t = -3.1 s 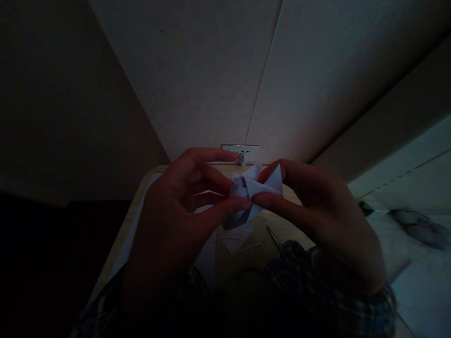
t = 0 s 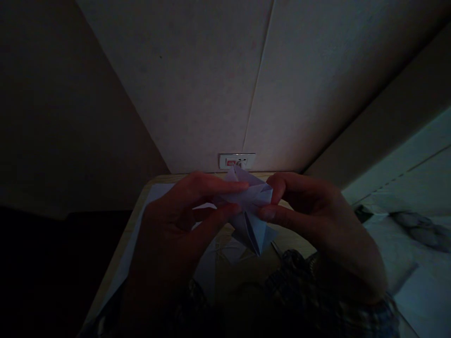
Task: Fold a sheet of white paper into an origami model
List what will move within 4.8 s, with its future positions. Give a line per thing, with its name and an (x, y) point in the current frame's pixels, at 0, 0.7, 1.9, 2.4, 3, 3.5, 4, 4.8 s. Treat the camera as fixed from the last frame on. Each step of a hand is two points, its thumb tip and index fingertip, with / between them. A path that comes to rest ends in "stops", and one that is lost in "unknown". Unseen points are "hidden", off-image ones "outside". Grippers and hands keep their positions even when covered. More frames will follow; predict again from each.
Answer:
folded white paper origami model: (249, 206) (250, 208) (247, 208) (247, 205) (238, 210) (243, 183) (243, 189) (245, 184)
left hand: (246, 203)/(249, 192) (239, 205)/(248, 195) (242, 206)/(247, 196) (247, 201)/(245, 190) (241, 213)/(243, 208) (235, 204)/(220, 195) (247, 209)/(244, 200) (249, 213)/(247, 201)
right hand: (246, 204)/(274, 218) (253, 204)/(273, 213) (254, 193)/(270, 207) (250, 191)/(270, 207) (241, 208)/(255, 219) (268, 181)/(273, 191) (242, 197)/(257, 211) (240, 198)/(257, 209)

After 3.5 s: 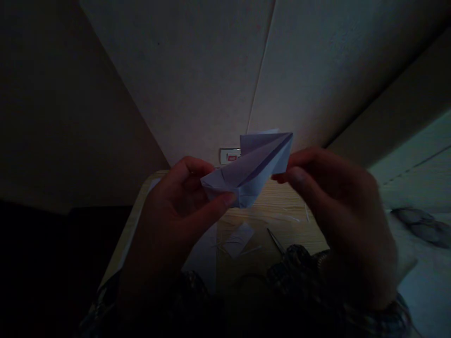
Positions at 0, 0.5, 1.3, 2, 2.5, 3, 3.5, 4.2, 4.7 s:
left hand: (240, 192)/(223, 182) (253, 198)/(251, 187) (256, 201)/(253, 189) (258, 192)/(254, 184) (253, 192)/(250, 184) (247, 187)/(243, 181) (246, 186)/(245, 181) (230, 171)/(233, 203) (238, 180)/(232, 221)
right hand: (277, 166)/(282, 178) (248, 182)/(265, 199) (247, 183)/(265, 196) (243, 183)/(262, 195) (242, 192)/(266, 201) (239, 194)/(262, 199) (246, 183)/(261, 193) (243, 189)/(252, 194) (249, 181)/(266, 197)

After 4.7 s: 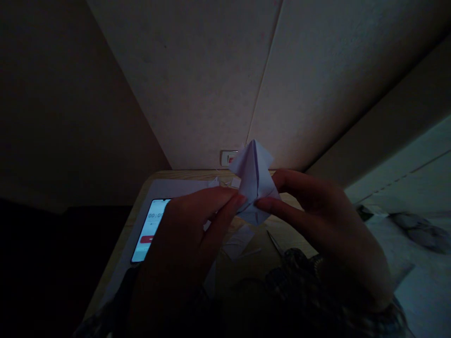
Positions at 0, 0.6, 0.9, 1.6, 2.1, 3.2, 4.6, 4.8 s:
folded white paper origami model: (254, 182) (253, 179) (247, 185) (238, 196) (235, 198) (247, 207) stops
left hand: (240, 192)/(235, 230) (239, 198)/(243, 220) (236, 194)/(240, 208) (234, 195)/(236, 193) (245, 198)/(235, 190) (239, 189)/(242, 192) stops
right hand: (251, 194)/(266, 208) (251, 189)/(262, 205) (248, 199)/(257, 206) (238, 216)/(261, 222) (236, 215)/(254, 226) (243, 191)/(262, 219) (247, 194)/(260, 219) (248, 193)/(264, 221)

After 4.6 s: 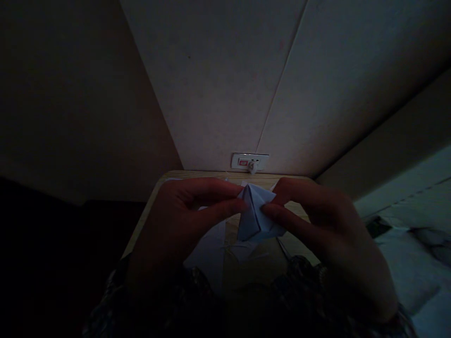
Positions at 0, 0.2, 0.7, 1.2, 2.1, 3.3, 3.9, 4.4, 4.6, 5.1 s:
folded white paper origami model: (257, 212) (258, 213) (258, 207) (252, 201) (250, 181) (257, 180) (255, 178) (252, 178) (245, 183) (270, 196)
left hand: (250, 201)/(253, 197) (250, 204)/(251, 199) (257, 205)/(259, 196) (254, 201)/(252, 184) (260, 202)/(251, 187) (262, 199)/(257, 187) (254, 197)/(245, 175) (255, 196)/(234, 156) (248, 196)/(220, 147) (261, 194)/(262, 178)
right hand: (257, 200)/(268, 223) (259, 200)/(272, 225) (260, 199)/(271, 220) (255, 199)/(264, 215) (251, 195)/(263, 209) (255, 194)/(272, 208) (248, 199)/(265, 212) (258, 198)/(263, 188) (259, 205)/(266, 156) (266, 187)/(273, 203)

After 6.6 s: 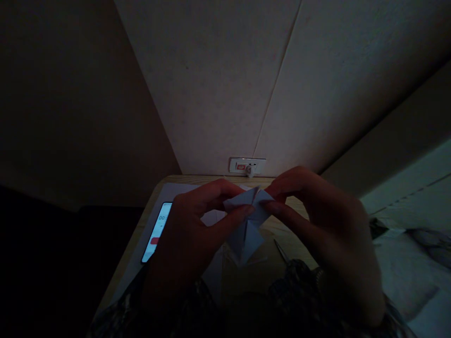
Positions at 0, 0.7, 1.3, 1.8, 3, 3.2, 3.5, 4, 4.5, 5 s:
folded white paper origami model: (249, 218) (247, 207) (250, 206) (258, 213) (260, 187) (260, 189) (259, 189) (262, 190) (256, 184) (257, 181)
left hand: (256, 208)/(255, 207) (257, 200)/(250, 202) (253, 200)/(257, 202) (245, 194)/(237, 179) (255, 197)/(246, 201) (249, 194)/(245, 204) (247, 198)/(246, 209) (254, 196)/(246, 205) (255, 202)/(248, 195) (253, 193)/(250, 186)
right hand: (259, 202)/(266, 204) (257, 199)/(270, 210) (257, 201)/(267, 209) (267, 212)/(272, 208) (254, 204)/(272, 219) (253, 206)/(271, 220) (256, 194)/(268, 213) (256, 197)/(271, 217) (258, 196)/(262, 206) (262, 194)/(270, 213)

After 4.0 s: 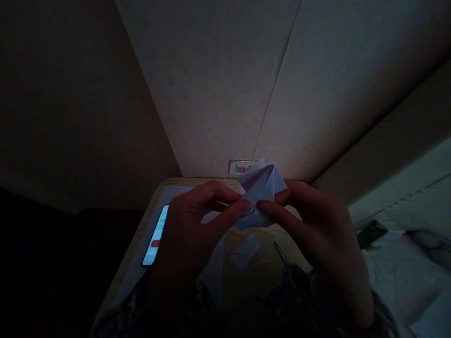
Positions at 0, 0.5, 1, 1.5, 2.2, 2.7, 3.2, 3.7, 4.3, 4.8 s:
folded white paper origami model: (259, 193) (254, 187) (255, 185) (258, 178) (257, 180) (252, 180) (256, 183) (255, 182) (252, 180) (261, 179)
left hand: (252, 199)/(244, 207) (253, 205)/(247, 199) (251, 196)/(248, 190) (246, 200)/(242, 176) (250, 201)/(246, 185) (249, 198)/(245, 194) (250, 198)/(247, 195) (252, 202)/(250, 194) (252, 199)/(248, 190) (233, 194)/(241, 197)
right hand: (254, 200)/(268, 219) (256, 199)/(259, 209) (259, 197)/(267, 215) (251, 199)/(260, 205) (250, 200)/(260, 209) (253, 200)/(264, 209) (250, 198)/(271, 216) (248, 203)/(268, 217) (247, 200)/(260, 214) (255, 200)/(265, 212)

